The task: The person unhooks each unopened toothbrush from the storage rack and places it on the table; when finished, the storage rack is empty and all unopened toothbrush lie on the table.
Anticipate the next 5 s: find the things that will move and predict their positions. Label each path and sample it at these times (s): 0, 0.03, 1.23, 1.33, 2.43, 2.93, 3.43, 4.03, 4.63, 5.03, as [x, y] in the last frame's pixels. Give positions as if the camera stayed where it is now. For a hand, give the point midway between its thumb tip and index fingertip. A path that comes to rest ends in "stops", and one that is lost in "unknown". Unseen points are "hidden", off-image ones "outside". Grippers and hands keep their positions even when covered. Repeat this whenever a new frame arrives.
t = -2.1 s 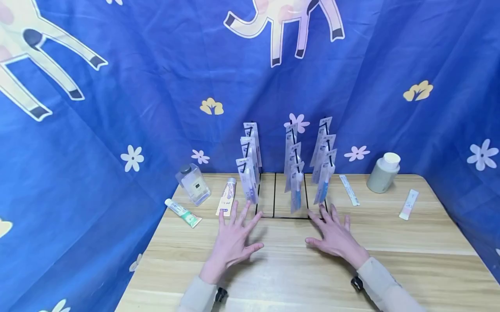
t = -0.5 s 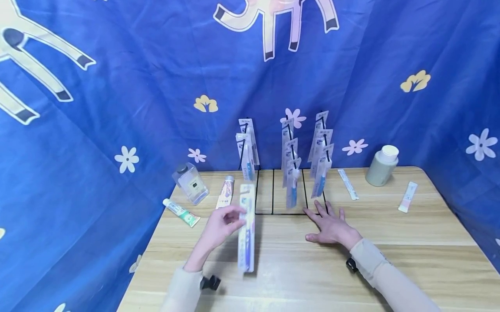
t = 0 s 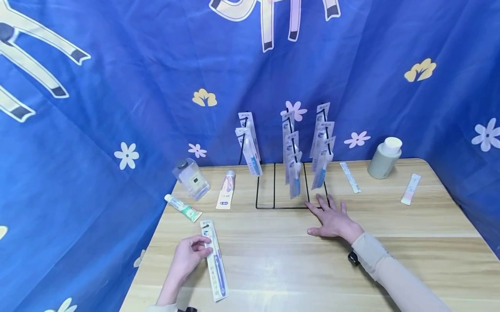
packaged purple toothbrush: [215, 261] [215, 262] [218, 272] stops
packaged blue toothbrush: [249, 153] [249, 153] [248, 152] [249, 153] [239, 240] [231, 260] stops
packaged purple toothbrush: [249, 127] [249, 127] [249, 127] [249, 127] [249, 127] [249, 127] [249, 127] [249, 127] [266, 148] [263, 206]
left hand: [197, 249] [196, 250] [231, 159] [233, 157] [220, 230] [211, 250] [212, 231] [231, 146] [248, 145] [244, 195]

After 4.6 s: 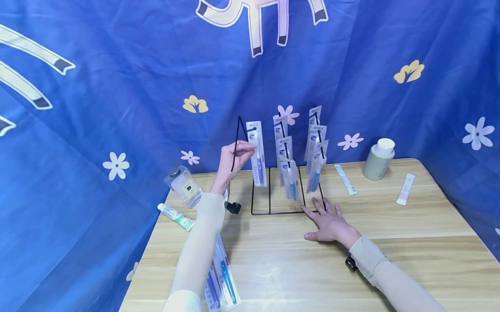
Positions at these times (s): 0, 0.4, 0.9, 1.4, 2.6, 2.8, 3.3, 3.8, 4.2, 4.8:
packaged purple toothbrush: [257, 154] [256, 214] [238, 264] [236, 262] [241, 276] stops
packaged blue toothbrush: [291, 180] [291, 180] [291, 180] [291, 180] [291, 180] [291, 180] [287, 178] [300, 186] [341, 229] [339, 243]
left hand: [241, 151] [238, 201] [219, 248] [218, 253] [265, 218] stops

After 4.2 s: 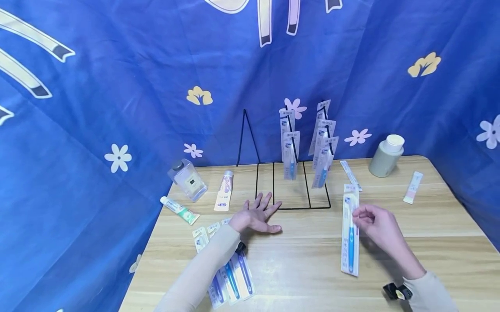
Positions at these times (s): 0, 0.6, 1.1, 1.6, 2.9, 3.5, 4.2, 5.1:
packaged blue toothbrush: [351, 230] [350, 245] stops
packaged blue toothbrush: [291, 156] [291, 156] [291, 156] [291, 156] [370, 237] [366, 247] stops
packaged purple toothbrush: [287, 125] [287, 125] [287, 125] [287, 125] [287, 125] [287, 125] [287, 125] [291, 150]
right hand: [342, 219] [345, 235] [324, 203] [278, 172] [363, 229] [362, 238] [280, 179] [273, 153]

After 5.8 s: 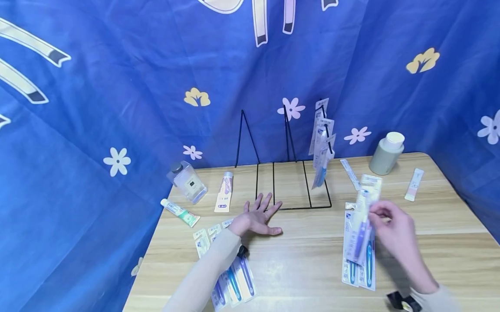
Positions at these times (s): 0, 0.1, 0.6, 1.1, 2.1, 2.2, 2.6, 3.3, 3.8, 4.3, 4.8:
packaged purple toothbrush: [362, 220] [378, 229] [383, 249] [381, 254] stops
packaged blue toothbrush: [323, 162] [323, 162] [323, 162] [323, 162] [327, 164] [330, 164] [373, 187] [400, 252] [394, 262] stops
packaged purple toothbrush: [323, 133] [323, 133] [323, 133] [323, 133] [323, 133] [323, 133] [323, 133] [323, 133] [323, 133] [323, 133] [332, 143]
right hand: [358, 214] [373, 219] [376, 235] [370, 223] [320, 167] [324, 167] [369, 184] [395, 244] [385, 219] [320, 161] [331, 153]

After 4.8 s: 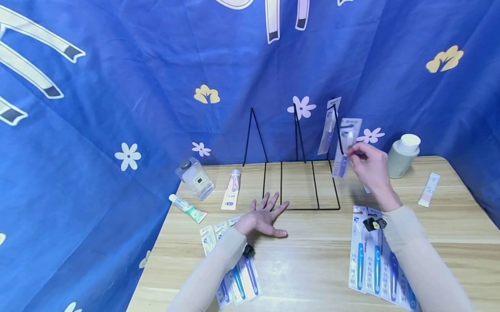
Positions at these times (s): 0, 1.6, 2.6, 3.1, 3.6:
packaged purple toothbrush: [346, 148] [437, 256] stops
packaged purple toothbrush: [329, 127] [329, 127] [336, 133] [389, 169] hidden
right hand: [342, 154] [413, 230] [322, 131] [377, 163] unknown

